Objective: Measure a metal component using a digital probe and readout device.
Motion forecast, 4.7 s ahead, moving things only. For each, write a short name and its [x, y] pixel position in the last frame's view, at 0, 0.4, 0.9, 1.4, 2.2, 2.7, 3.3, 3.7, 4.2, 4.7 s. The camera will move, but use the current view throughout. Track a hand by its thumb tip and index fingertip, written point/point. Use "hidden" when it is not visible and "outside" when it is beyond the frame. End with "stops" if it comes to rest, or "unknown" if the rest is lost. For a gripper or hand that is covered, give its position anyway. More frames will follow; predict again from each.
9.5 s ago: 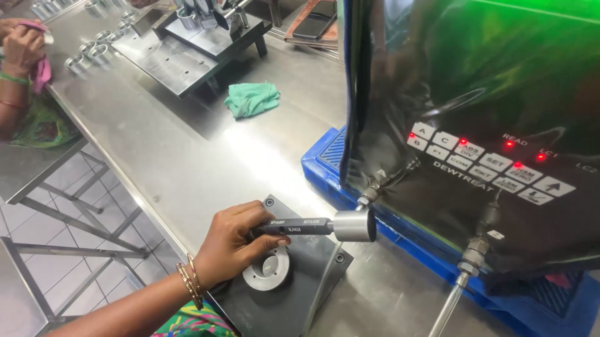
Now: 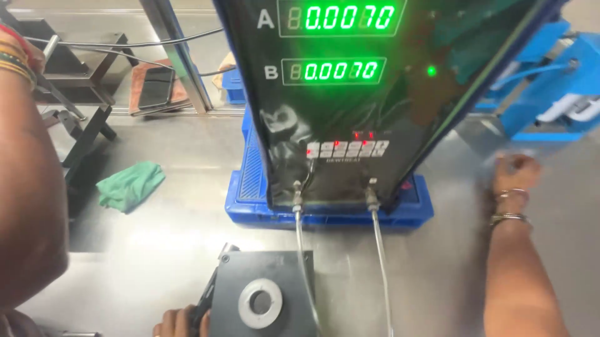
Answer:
double-ended steel plug gauge with black handle: [206, 296] [165, 312] outside outside [247, 322] [203, 292] [210, 295] [213, 293] [228, 285] [238, 281]
left hand: [201, 323]/[188, 317] [164, 336]/[158, 335] outside outside [236, 331]/[224, 304] [224, 301]/[217, 279] [230, 304]/[224, 285] [230, 304]/[224, 284] [230, 301]/[223, 283] [222, 311]/[216, 296]
right hand: [498, 160]/[512, 163] [437, 207]/[436, 204] outside/[300, 329] outside [250, 326]/[289, 301] [158, 299]/[174, 269] [165, 298]/[186, 266] [174, 297]/[190, 270] [228, 299]/[252, 258] [452, 184]/[443, 186]

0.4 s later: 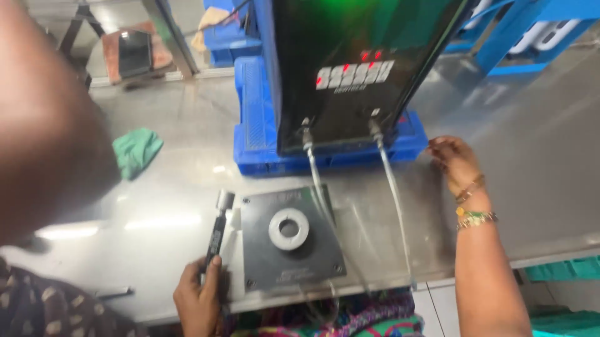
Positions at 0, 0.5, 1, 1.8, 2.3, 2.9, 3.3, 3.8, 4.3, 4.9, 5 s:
double-ended steel plug gauge with black handle: [215, 243] [338, 248] [360, 245] [327, 193] [290, 175] [291, 182] [291, 183] [296, 184] [300, 185] [286, 191] [288, 192]
left hand: [218, 262]/[210, 263] [312, 270]/[301, 247] [303, 268]/[292, 239] [308, 215]/[300, 191] [294, 197]/[285, 182] [296, 203]/[289, 189] [294, 205]/[288, 190] [290, 207]/[284, 192] [287, 212]/[281, 201] stops
right hand: [444, 142]/[443, 141] [374, 229]/[366, 199] [424, 253]/[417, 214] [340, 181]/[369, 159] [271, 163]/[291, 130] [270, 169]/[292, 136] [273, 173]/[291, 144] [309, 180]/[326, 148] [457, 119]/[450, 122] [440, 124]/[440, 124] [436, 125]/[436, 126]

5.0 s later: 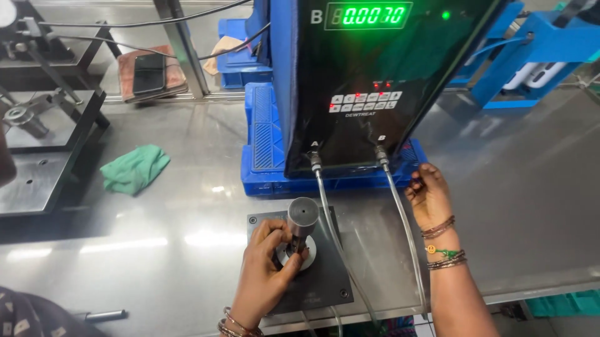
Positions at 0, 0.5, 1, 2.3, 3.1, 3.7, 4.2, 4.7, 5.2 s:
right hand: [426, 167]/[427, 167] [419, 170]/[420, 171] [418, 170]/[420, 171] [416, 172]/[417, 172] [416, 171]/[418, 172] [417, 171]/[419, 172] [431, 156]/[455, 140] [374, 114]/[454, 83] [327, 154]/[336, 132]

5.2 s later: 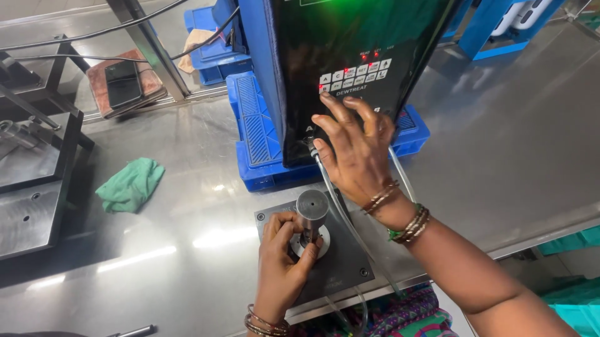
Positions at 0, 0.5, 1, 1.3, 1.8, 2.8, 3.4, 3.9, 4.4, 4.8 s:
double-ended steel plug gauge with black handle: [311, 226] [312, 228] [309, 224] [307, 224] [308, 222] [308, 227] [308, 225] [311, 229] [269, 231] [256, 303]
left hand: [317, 244]/[308, 236] [316, 248]/[306, 238] [317, 247]/[304, 238] [317, 246]/[304, 238] [318, 243]/[304, 237] [318, 243]/[310, 236] [319, 244]/[307, 237] [331, 239]/[318, 217] [289, 269]/[291, 214] [243, 332]/[265, 278]
right hand: [320, 138]/[325, 114] [310, 137]/[315, 108] [318, 176]/[324, 151] [329, 163]/[338, 135] [335, 155]/[345, 124] [329, 150]/[340, 120] [330, 151]/[339, 120] [354, 171]/[362, 137] [356, 157]/[363, 122] [347, 156]/[355, 121]

